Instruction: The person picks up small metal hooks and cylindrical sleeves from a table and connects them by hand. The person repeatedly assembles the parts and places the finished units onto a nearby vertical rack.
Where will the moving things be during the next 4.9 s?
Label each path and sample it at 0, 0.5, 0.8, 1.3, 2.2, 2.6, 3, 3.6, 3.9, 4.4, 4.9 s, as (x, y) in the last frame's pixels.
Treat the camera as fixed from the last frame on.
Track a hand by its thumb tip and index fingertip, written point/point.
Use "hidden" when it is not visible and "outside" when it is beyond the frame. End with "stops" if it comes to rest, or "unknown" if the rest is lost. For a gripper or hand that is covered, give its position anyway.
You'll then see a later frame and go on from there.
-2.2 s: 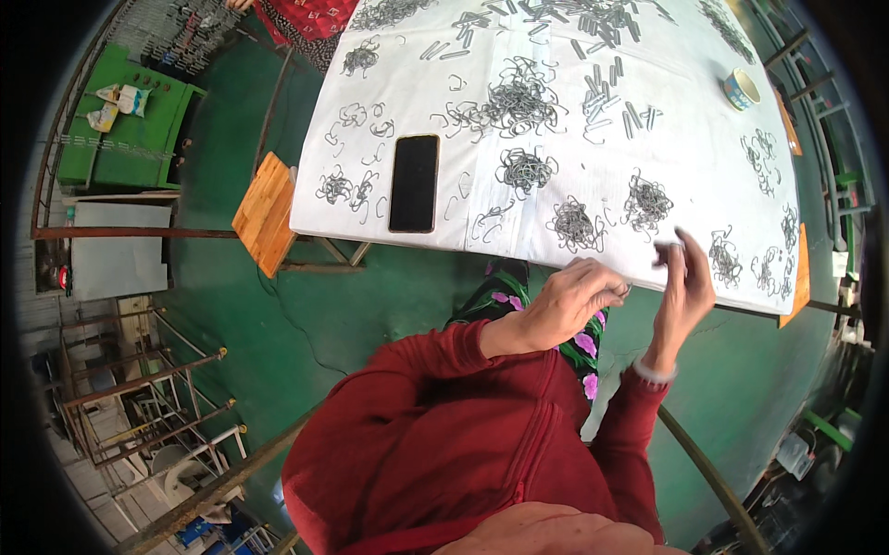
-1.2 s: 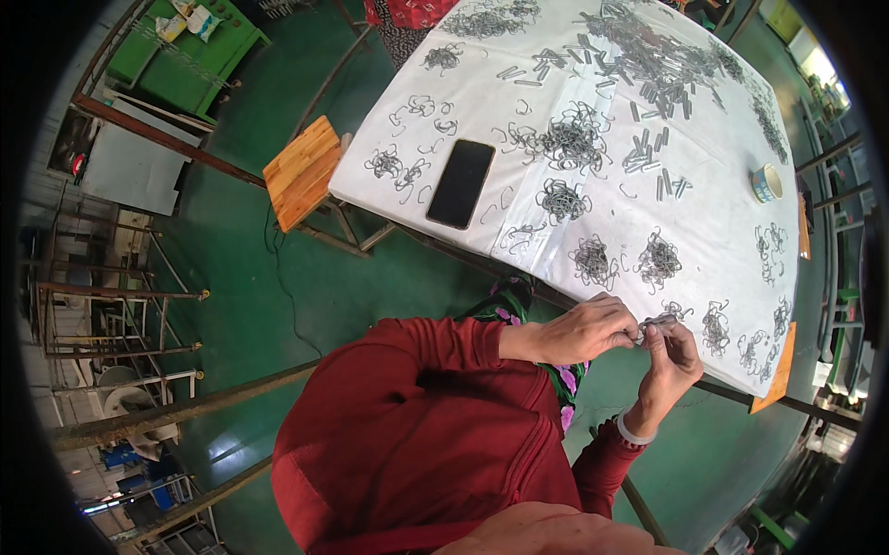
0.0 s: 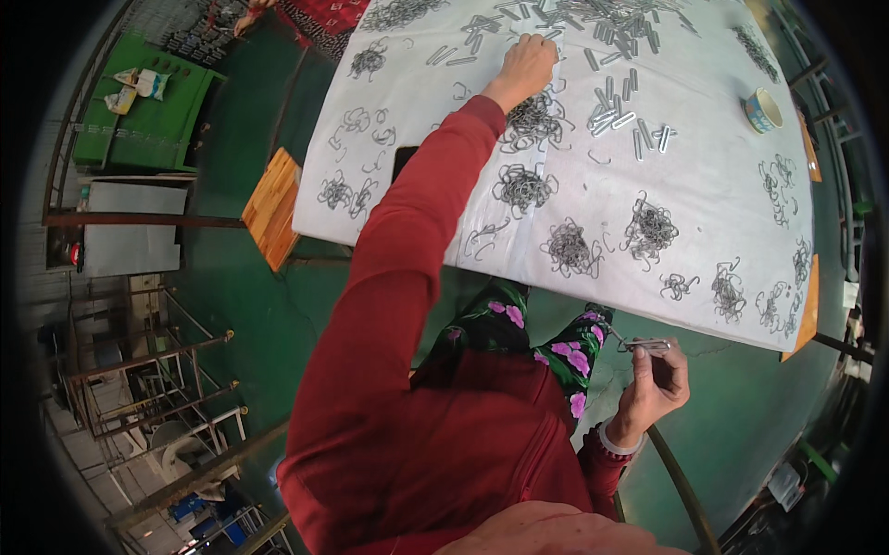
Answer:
chain of metal hooks and sleeves: (631, 344) (601, 343) (608, 336) (586, 332) (613, 318) (576, 334) (577, 318) (590, 321) (614, 330) (607, 328) (577, 340)
metal sleeve: (650, 344) (635, 339) (643, 337) (618, 327) hidden hidden hidden hidden hidden hidden hidden
metal sleeve: hidden hidden hidden hidden hidden (648, 139) (631, 204) (637, 314) (641, 323) (636, 321) (597, 329)
left hand: (547, 62)/(548, 59) (518, 146)/(515, 138) (466, 97)/(461, 94) (527, 126)/(526, 120) (599, 323)/(600, 318) (582, 343)/(583, 335) (583, 325)/(585, 316) (588, 326)/(594, 304) (466, 122)/(462, 120) (458, 95)/(459, 97) (586, 299)/(596, 295)
right hand: (634, 350)/(650, 347) (626, 348)/(637, 346) (631, 342)/(643, 343) (611, 334)/(620, 331) (661, 301)/(683, 276) (642, 149)/(648, 143) (636, 219)/(642, 190) (632, 323)/(653, 311) (633, 335)/(651, 325) (627, 332)/(644, 323) (595, 340)/(608, 328)

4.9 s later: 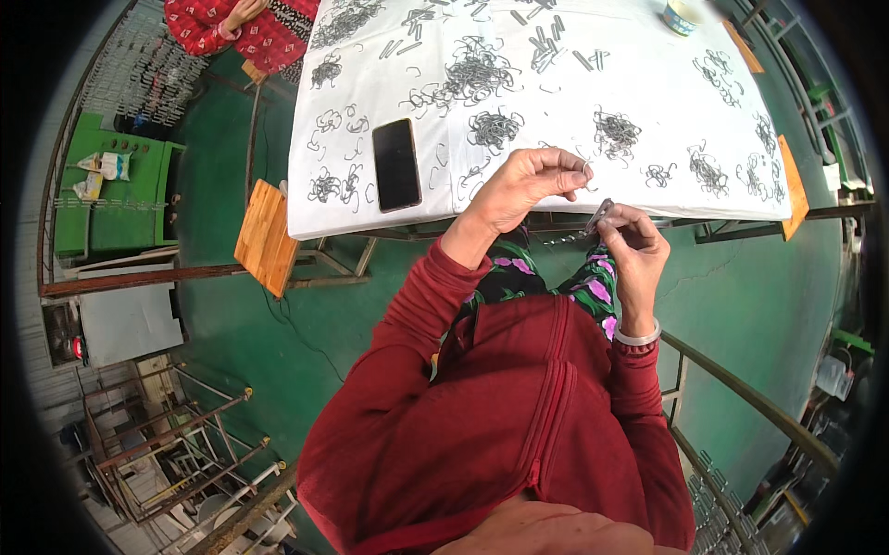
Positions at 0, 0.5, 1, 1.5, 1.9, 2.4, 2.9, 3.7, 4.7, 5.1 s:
chain of metal hooks and sleeves: (586, 230) (600, 241) (610, 220) (610, 225) (602, 235) (619, 229) (612, 235) (623, 201) (623, 215) (607, 224)
metal sleeve: (600, 214) (622, 225) (633, 205) (631, 209) (619, 223) hidden hidden hidden hidden hidden
metal sleeve: hidden hidden hidden hidden hidden hidden hidden (638, 181) (651, 197) (631, 207)
left hand: (578, 177)/(586, 175) (496, 127)/(491, 121) (421, 90)/(422, 87) (422, 73)/(423, 70) (567, 146)/(574, 147) (612, 222)/(611, 212) (621, 245)/(617, 231) (615, 208)/(613, 198) (424, 85)/(422, 85) (529, 111)/(534, 114)
right hand: (602, 225)/(610, 210) (623, 235)/(630, 224) (634, 217)/(641, 206) (635, 219)/(642, 204) (619, 236)/(632, 215) (617, 240)/(649, 203) (620, 104)/(618, 98) (639, 194)/(644, 177) (646, 211)/(658, 196) (629, 217)/(639, 204)

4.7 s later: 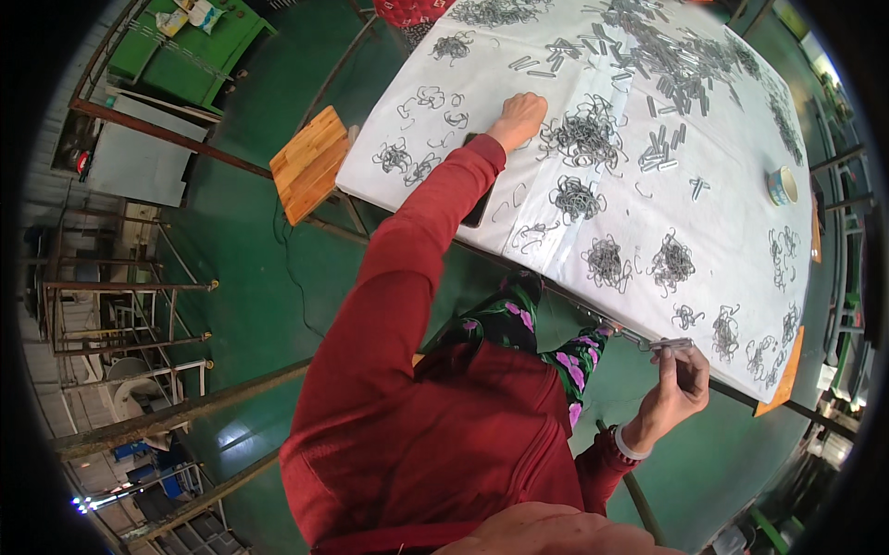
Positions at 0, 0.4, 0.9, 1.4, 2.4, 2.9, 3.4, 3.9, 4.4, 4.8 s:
chain of metal hooks and sleeves: (645, 343) (627, 340) (639, 340) (639, 335) (655, 327) (642, 332) (637, 330) (632, 339) (642, 334) (639, 342)
metal sleeve: (675, 343) (653, 338) (653, 333) hidden hidden hidden hidden hidden hidden hidden
metal sleeve: hidden hidden hidden hidden (684, 321) (675, 329) (679, 326) (657, 332) hidden hidden
left hand: (536, 113)/(533, 110) (623, 208)/(624, 212) (644, 329)/(651, 323) (634, 339)/(640, 332) (647, 335)/(650, 324) (518, 114)/(518, 111) (528, 114)/(527, 113) (648, 330)/(653, 321) (648, 322)/(651, 319) (636, 346)/(638, 340)
right hand: (664, 351)/(681, 344) (647, 345)/(661, 339) (641, 343)/(665, 333) (703, 266)/(706, 255) (678, 332)/(693, 322) (671, 335)/(685, 329) (673, 334)/(687, 326) (654, 340)/(668, 331) (636, 339)/(671, 322) (716, 216)/(713, 195)

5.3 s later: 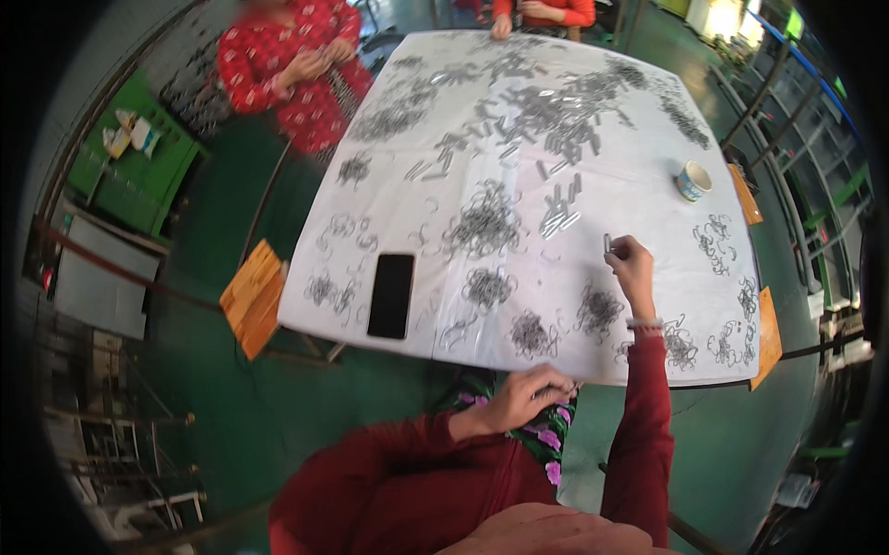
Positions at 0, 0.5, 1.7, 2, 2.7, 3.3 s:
chain of metal hooks and sleeves: (567, 393) (588, 386) (561, 383) (586, 388) (648, 397) outside
metal sleeve: (607, 246) (610, 359) (593, 373) (611, 363) hidden hidden
left hand: (562, 393)/(562, 391) (579, 392)/(580, 385) (439, 213)/(437, 208) (479, 214)/(488, 207) (641, 374)/(648, 369) (720, 493)/(724, 489)
right hand: (612, 254)/(614, 245) (605, 370)/(613, 358) (598, 375)/(607, 360) (610, 376)/(625, 347) (641, 410)/(662, 390) unknown

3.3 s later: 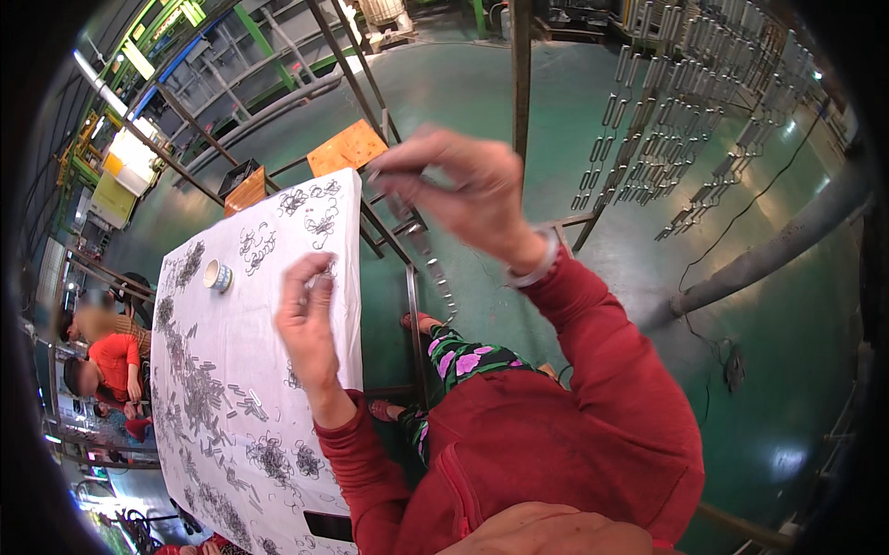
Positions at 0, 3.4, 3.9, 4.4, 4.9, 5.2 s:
left hand: (322, 272)/(327, 259) (422, 443)/(419, 438) (289, 482)/(274, 483) (267, 472)/(263, 466) (256, 480)/(253, 474) (254, 463)/(251, 459)

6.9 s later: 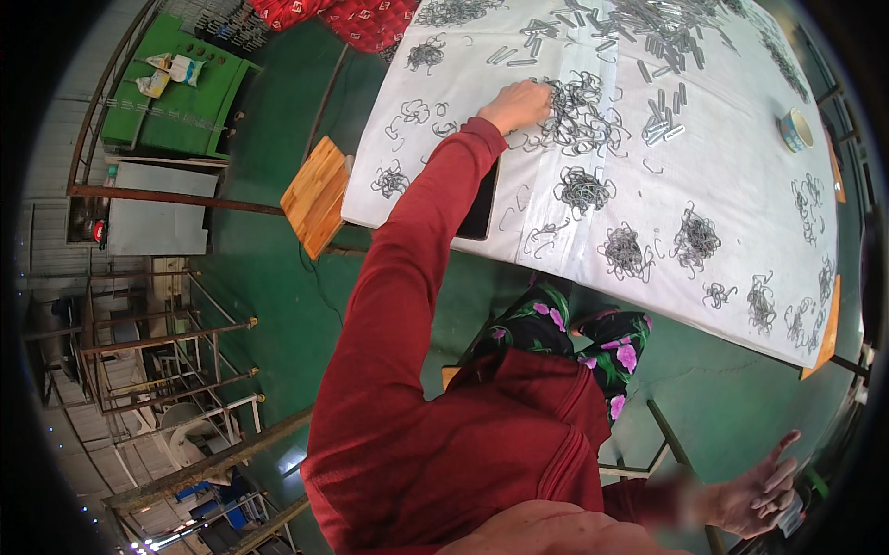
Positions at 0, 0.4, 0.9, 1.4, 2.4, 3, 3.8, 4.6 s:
small metal hook: hidden hidden (571, 134) (597, 218) (618, 239) (633, 275) (664, 326) (678, 360)
metal sleeve: hidden hidden hidden hidden hidden (671, 152) (699, 312) (712, 356)
left hand: (544, 110)/(540, 105) (538, 102)/(539, 98) (569, 141)/(571, 138) (591, 229)/(594, 228) (610, 239)/(614, 237) (621, 279)/(624, 270) (648, 334)/(651, 321) (549, 121)/(544, 114)
right hand: (771, 509)/(769, 509) (775, 503)/(768, 507) (739, 249)/(743, 214) (685, 154)/(680, 143) (681, 193)/(678, 174) (680, 160)/(680, 151) (690, 321)/(702, 318) (705, 363)/(712, 366)

